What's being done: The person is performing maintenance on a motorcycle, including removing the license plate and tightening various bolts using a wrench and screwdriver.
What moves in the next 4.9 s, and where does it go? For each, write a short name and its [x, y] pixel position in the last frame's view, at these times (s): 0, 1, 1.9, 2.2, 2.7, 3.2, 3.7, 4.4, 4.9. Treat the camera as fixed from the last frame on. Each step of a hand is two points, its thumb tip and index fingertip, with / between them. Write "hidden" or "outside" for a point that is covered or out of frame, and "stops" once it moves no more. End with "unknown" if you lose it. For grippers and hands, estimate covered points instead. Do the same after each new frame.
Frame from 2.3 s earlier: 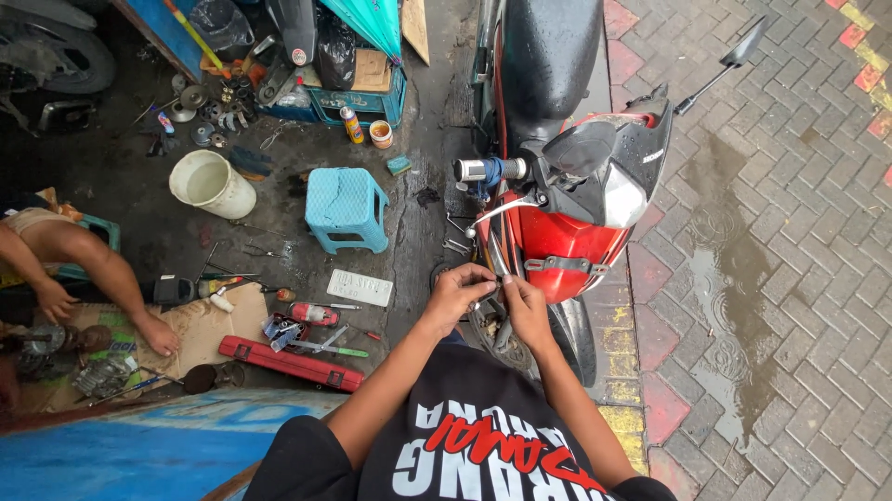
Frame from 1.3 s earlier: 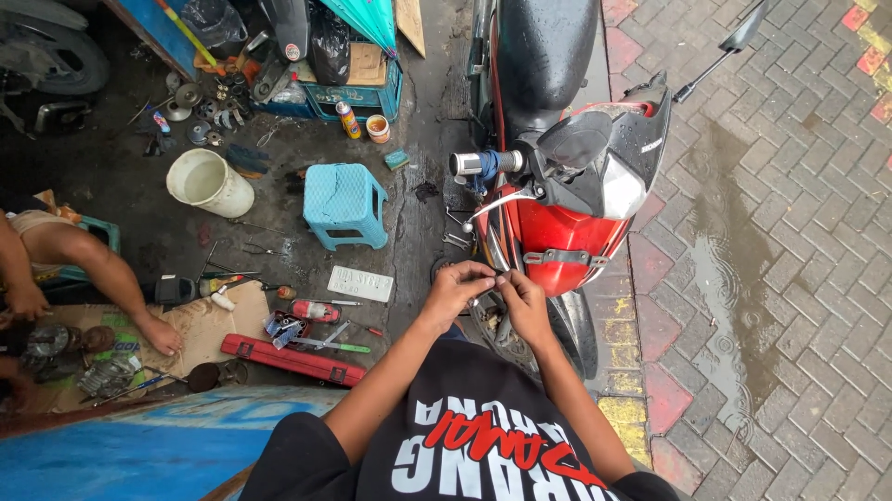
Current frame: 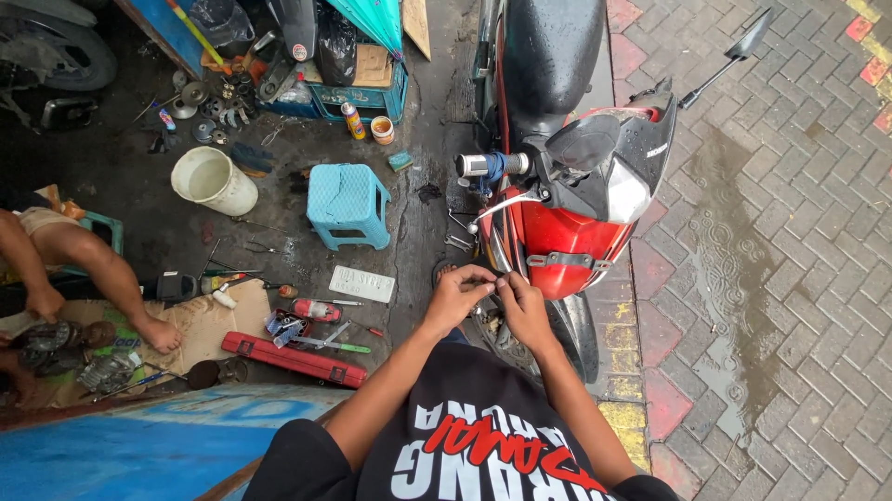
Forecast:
small metal bolt: [498, 281] [497, 281] [505, 281] [499, 283] [498, 283] [508, 281] [512, 280] [491, 277] [447, 278]
left hand: [492, 286]/[494, 274] [493, 285]/[495, 275] [499, 289]/[502, 278] [493, 284]/[495, 274] [492, 281]/[494, 275] [500, 281]/[504, 274] [508, 285]/[511, 274] [488, 281]/[493, 272] [444, 280]/[443, 274]
right hand: [500, 281]/[498, 292] [502, 283]/[500, 291] [509, 277]/[505, 297] [503, 279]/[501, 288] [499, 284]/[497, 293] [514, 281]/[507, 299] [519, 279]/[513, 298] [499, 271]/[498, 294] [472, 275]/[472, 264]

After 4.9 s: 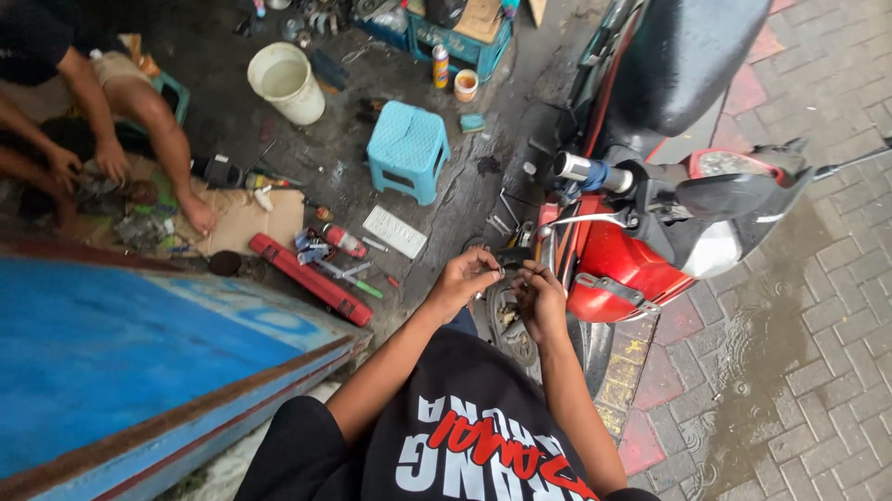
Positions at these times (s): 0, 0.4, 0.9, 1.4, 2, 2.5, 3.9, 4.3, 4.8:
silver offset ring wrench: hidden [471, 277] [421, 218] [395, 128] [536, 167] [557, 165] [560, 155] [542, 144] [527, 172]
small metal bolt: [500, 271] [436, 281] [424, 225] [389, 97] [455, 104] [523, 46] hidden hidden hidden
left hand: [496, 273]/[497, 266] [439, 262]/[449, 261] [426, 217]/[428, 226] [398, 81]/[393, 96] [461, 96]/[467, 97] [532, 33]/[539, 45] [554, 69]/[553, 66] [525, 76]/[527, 79] [521, 65]/[519, 66]
right hand: [523, 276]/[527, 265] [485, 267]/[474, 264] [423, 195]/[429, 199] [396, 135]/[403, 156] [524, 172]/[524, 186] [547, 163]/[545, 174] [557, 148]/[553, 158] [537, 140]/[535, 150] [518, 174]/[522, 178]

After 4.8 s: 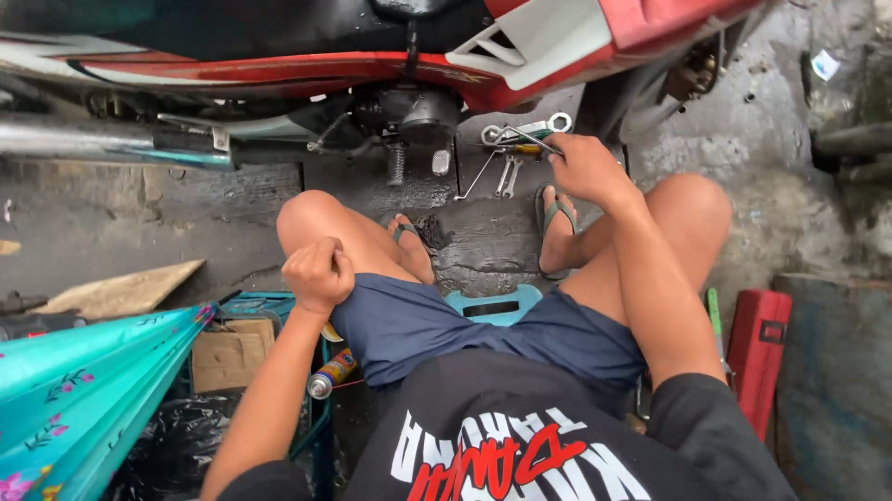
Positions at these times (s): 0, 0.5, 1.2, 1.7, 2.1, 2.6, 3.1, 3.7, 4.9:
silver offset ring wrench: [534, 141] [531, 164] [796, 112] outside outside outside outside outside outside
left hand: [336, 253]/[337, 257] [456, 237]/[466, 220] [540, 137]/[547, 139] outside outside outside outside outside outside
right hand: [552, 156]/[546, 146] [546, 181]/[550, 171] [802, 130]/[774, 126] outside outside outside outside outside outside

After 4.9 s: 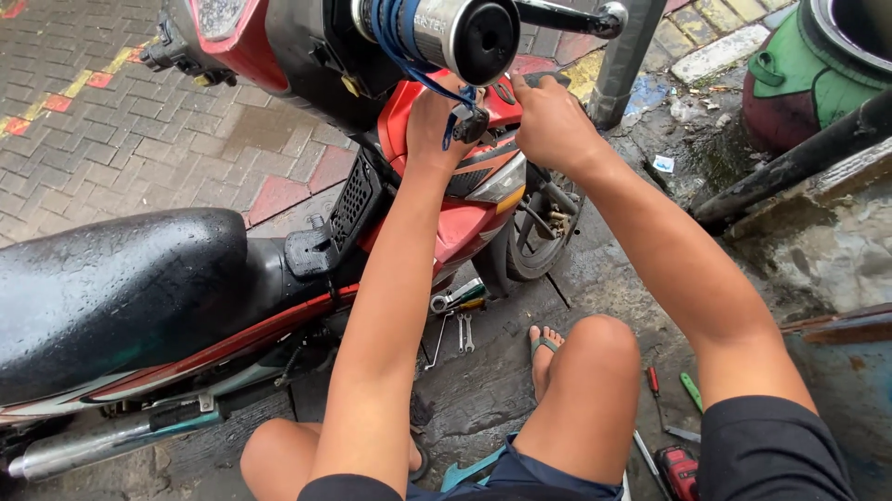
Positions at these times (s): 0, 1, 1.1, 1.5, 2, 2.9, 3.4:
silver offset ring wrench: [513, 78] [498, 66] [496, 65] [526, 59] [505, 66] [474, 77] [469, 73]
left hand: [472, 95]/[466, 117] [465, 82]/[465, 82] [465, 81]/[463, 83] [468, 77]/[464, 85] [469, 92]/[463, 96] [461, 97]/[457, 100] [449, 88]/[447, 98]
right hand: [539, 122]/[516, 69] [533, 104]/[512, 61] [533, 98]/[515, 62] [532, 60]/[522, 68] [523, 66]/[515, 82] [494, 62]/[516, 76] [494, 51]/[498, 67]

